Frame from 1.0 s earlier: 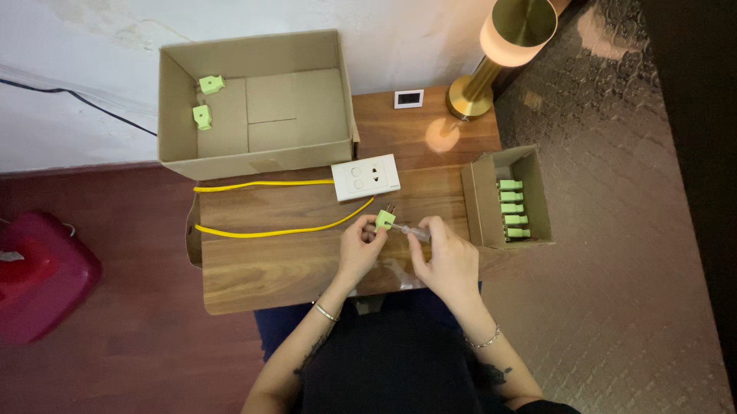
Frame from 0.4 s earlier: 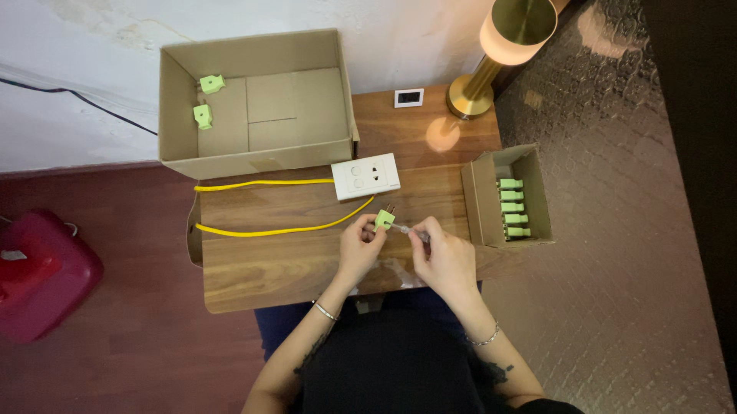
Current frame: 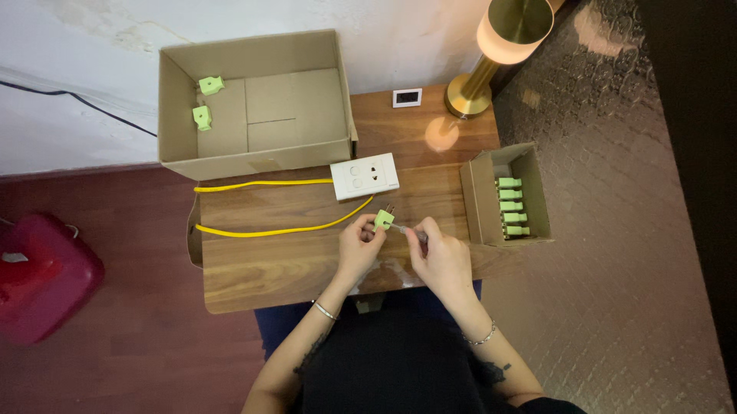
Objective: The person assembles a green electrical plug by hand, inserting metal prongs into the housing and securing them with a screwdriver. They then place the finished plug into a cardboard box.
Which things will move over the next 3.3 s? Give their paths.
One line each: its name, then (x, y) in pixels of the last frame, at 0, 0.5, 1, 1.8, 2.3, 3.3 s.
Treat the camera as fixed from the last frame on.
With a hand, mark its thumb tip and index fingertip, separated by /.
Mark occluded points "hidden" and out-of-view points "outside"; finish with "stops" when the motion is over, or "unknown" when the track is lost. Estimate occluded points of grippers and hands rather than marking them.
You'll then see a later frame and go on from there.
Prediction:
green electrical plug: (385, 219) (385, 218) (385, 218) (387, 220) (419, 216) hidden
clear-handled screwdriver: (415, 233) (415, 232) (417, 231) (425, 202) stops
left hand: (379, 227)/(379, 217) (380, 227)/(379, 216) (381, 226)/(379, 215) (382, 217)/(383, 218) (412, 218)/(414, 208) (499, 170)/(505, 173)
right hand: (404, 234)/(414, 235) (403, 232)/(417, 236) (407, 230)/(423, 237) (422, 213)/(430, 212) (459, 223)/(460, 216) (471, 221)/(476, 211)

